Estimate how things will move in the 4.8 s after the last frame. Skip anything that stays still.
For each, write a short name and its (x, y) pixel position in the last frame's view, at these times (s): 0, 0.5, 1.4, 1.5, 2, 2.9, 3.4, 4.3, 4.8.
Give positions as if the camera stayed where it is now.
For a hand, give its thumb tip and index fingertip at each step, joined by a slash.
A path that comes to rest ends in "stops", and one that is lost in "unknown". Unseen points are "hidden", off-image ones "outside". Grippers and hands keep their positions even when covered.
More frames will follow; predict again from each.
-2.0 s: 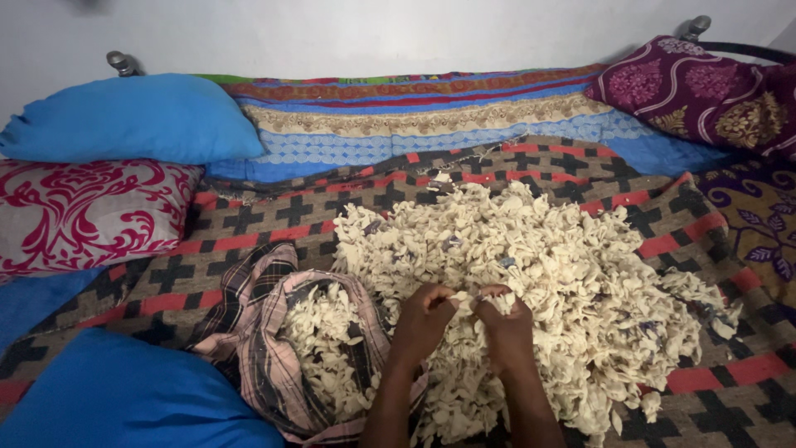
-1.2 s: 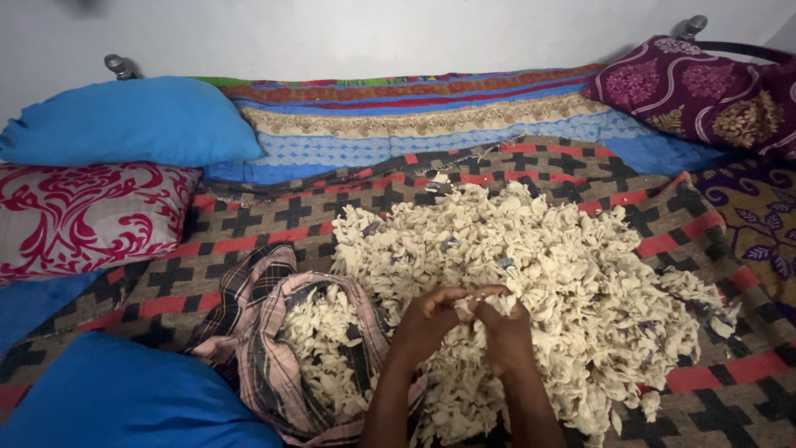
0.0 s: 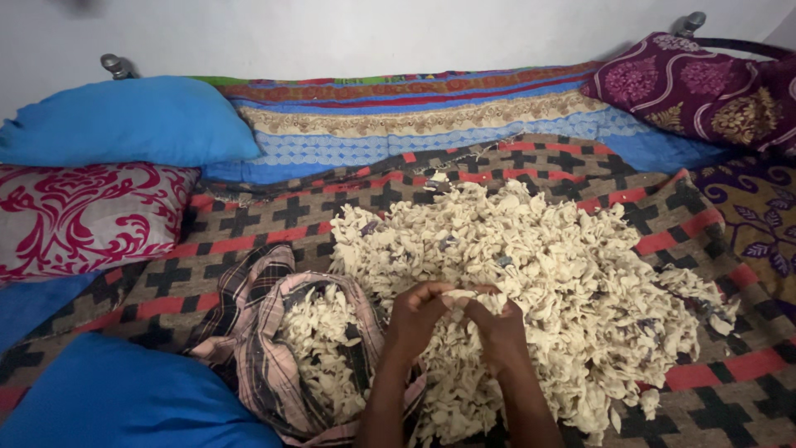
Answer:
clump of cream cotton stuffing: (478, 300) (475, 303) (504, 298) (518, 297) (515, 298) (487, 295) hidden hidden hidden
left hand: (447, 297)/(451, 288) (440, 295)/(444, 286) (452, 300)/(455, 291) (449, 296)/(446, 281) (445, 298)/(447, 284) (468, 320)/(468, 279) (501, 322)/(486, 284) (337, 320)/(328, 310) (380, 284)/(376, 276)
right hand: (462, 301)/(468, 294) (464, 309)/(465, 302) (489, 291)/(487, 286) (506, 285)/(507, 283) (500, 289)/(508, 283) (477, 295)/(480, 282) (524, 293)/(472, 278) (452, 304)/(449, 288) (525, 297)/(529, 289)

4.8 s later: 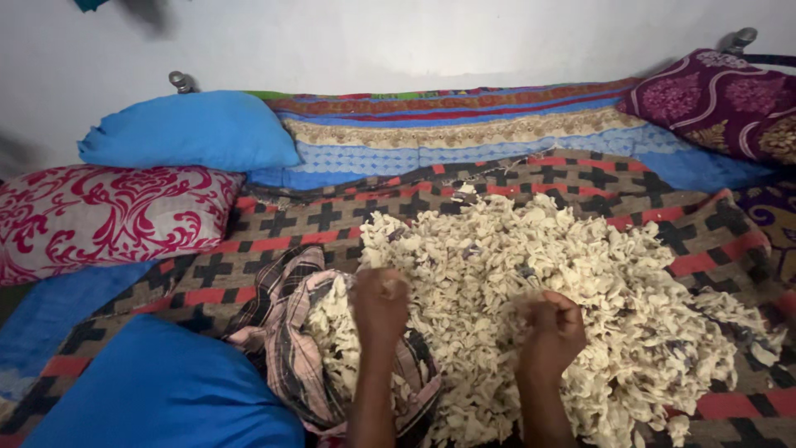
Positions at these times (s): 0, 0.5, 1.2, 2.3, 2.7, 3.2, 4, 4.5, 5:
clump of cream cotton stuffing: (391, 287) (501, 295) (482, 291) (487, 296) (488, 297) (504, 304) (534, 300) (519, 293) (538, 294)
left hand: (400, 283)/(396, 275) (482, 314)/(488, 288) (480, 296)/(472, 284) (480, 302)/(476, 279) (476, 302)/(478, 290) (491, 307)/(493, 297) (512, 306)/(515, 290) (465, 248)/(463, 237) (478, 268)/(478, 264)
right hand: (543, 304)/(547, 296) (504, 308)/(517, 289) (489, 303)/(493, 289) (499, 302)/(502, 289) (496, 308)/(501, 289) (489, 306)/(498, 287) (519, 294)/(512, 295) (501, 287)/(500, 287) (522, 283)/(518, 284)

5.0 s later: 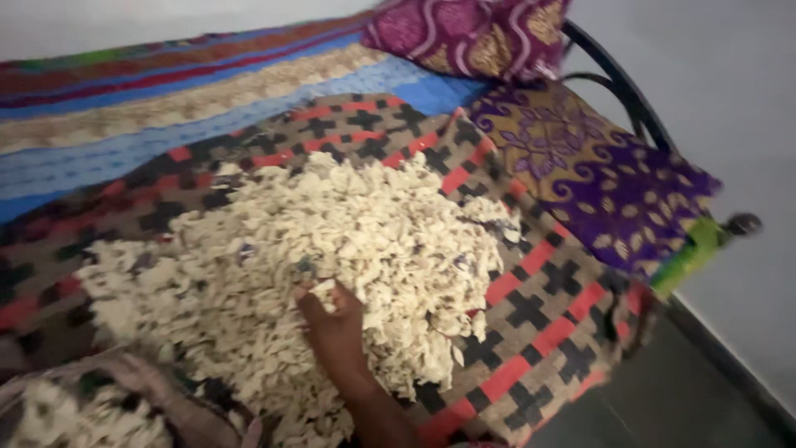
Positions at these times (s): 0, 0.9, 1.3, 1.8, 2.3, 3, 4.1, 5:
clump of cream cotton stuffing: (323, 294) (326, 296) (291, 312) (284, 312) (287, 316) (283, 325) hidden hidden
left hand: (227, 305)/(232, 296) (310, 315)/(307, 290) (280, 326)/(274, 305) (250, 320)/(249, 310) (266, 323)/(267, 319) (270, 335)/(270, 322) (135, 404)/(120, 391) (125, 403)/(132, 396)
right hand: (301, 290)/(300, 291) (321, 304)/(315, 285) (296, 333)/(285, 292) (310, 315)/(303, 293) (298, 316)/(294, 297) (293, 325)/(275, 301) (243, 364)/(232, 331) (317, 302)/(313, 297)

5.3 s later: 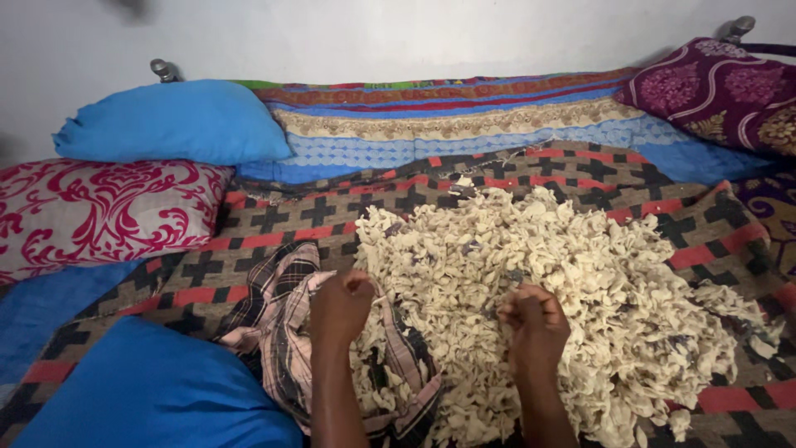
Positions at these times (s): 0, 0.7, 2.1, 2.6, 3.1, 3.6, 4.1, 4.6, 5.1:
clump of cream cotton stuffing: (358, 284) (486, 301) (495, 300) (485, 295) (487, 296) (503, 301) (499, 295) (495, 297) (494, 313)
left hand: (370, 285)/(371, 284) (477, 316)/(476, 289) (483, 298)/(486, 292) (465, 285)/(467, 278) (488, 297)/(487, 288) (490, 295)/(489, 291) (491, 293)/(489, 292) (488, 294)/(484, 286) (483, 308)/(480, 300)
right hand: (526, 295)/(523, 289) (490, 313)/(494, 291) (504, 297)/(498, 298) (488, 307)/(485, 289) (493, 306)/(494, 290) (501, 304)/(497, 288) (505, 301)/(507, 285) (503, 305)/(504, 291) (502, 320)/(499, 306)

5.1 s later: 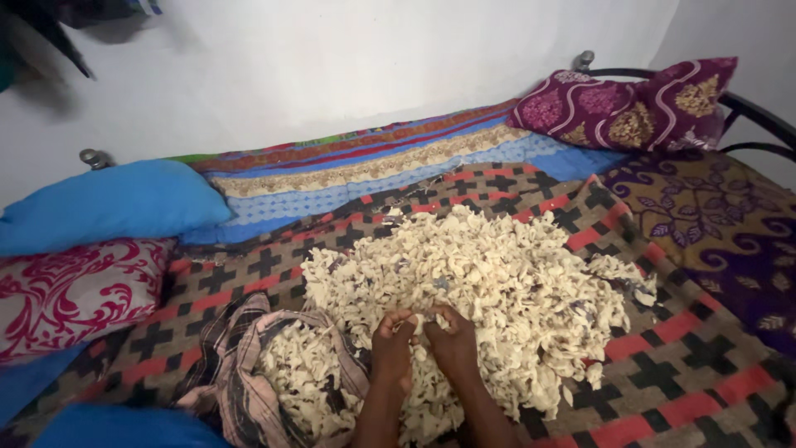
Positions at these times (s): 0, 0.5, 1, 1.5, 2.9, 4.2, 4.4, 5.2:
clump of cream cotton stuffing: (422, 321) (413, 342) (420, 336) (411, 333) (413, 324) (409, 329) (438, 317) (422, 306)
left hand: (414, 319)/(411, 314) (396, 340)/(399, 332) (411, 331)/(409, 325) (403, 339)/(400, 328) (405, 324)/(406, 320) (398, 324)/(404, 324) (382, 322)/(385, 319) (370, 315)/(402, 297)
right hand: (426, 323)/(423, 313) (418, 347)/(416, 335) (423, 341)/(424, 330) (412, 344)/(413, 341) (416, 318)/(420, 319) (411, 316)/(412, 316) (429, 306)/(431, 307) (425, 316)/(425, 308)

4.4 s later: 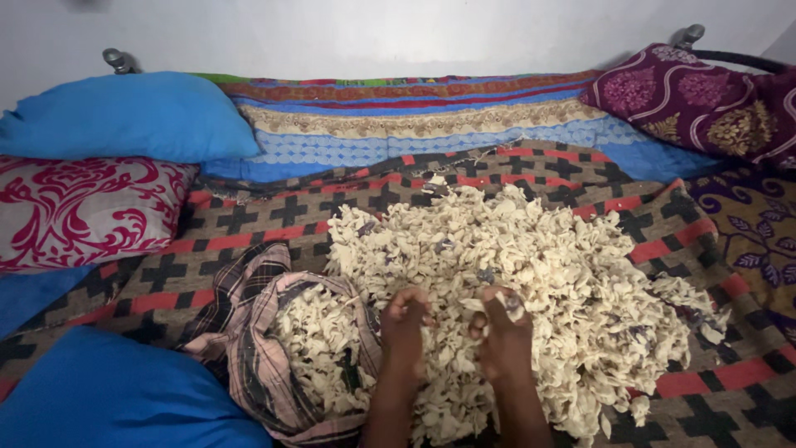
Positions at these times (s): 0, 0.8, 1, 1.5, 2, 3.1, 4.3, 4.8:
clump of cream cotton stuffing: (495, 305) (478, 289) (480, 306) (462, 304) (477, 302) (459, 307) (457, 306) (467, 307)
left hand: (424, 295)/(427, 292) (424, 292)/(455, 273) (467, 313)/(461, 288) (454, 304)/(455, 295) (444, 296)/(455, 291) (450, 309)/(453, 300) (444, 310)/(442, 302) (447, 307)/(453, 297)
right hand: (487, 291)/(487, 292) (477, 299)/(476, 289) (487, 290)/(481, 285) (473, 304)/(468, 295) (479, 305)/(476, 295) (460, 302)/(455, 300) (461, 303)/(460, 299) (462, 314)/(465, 294)

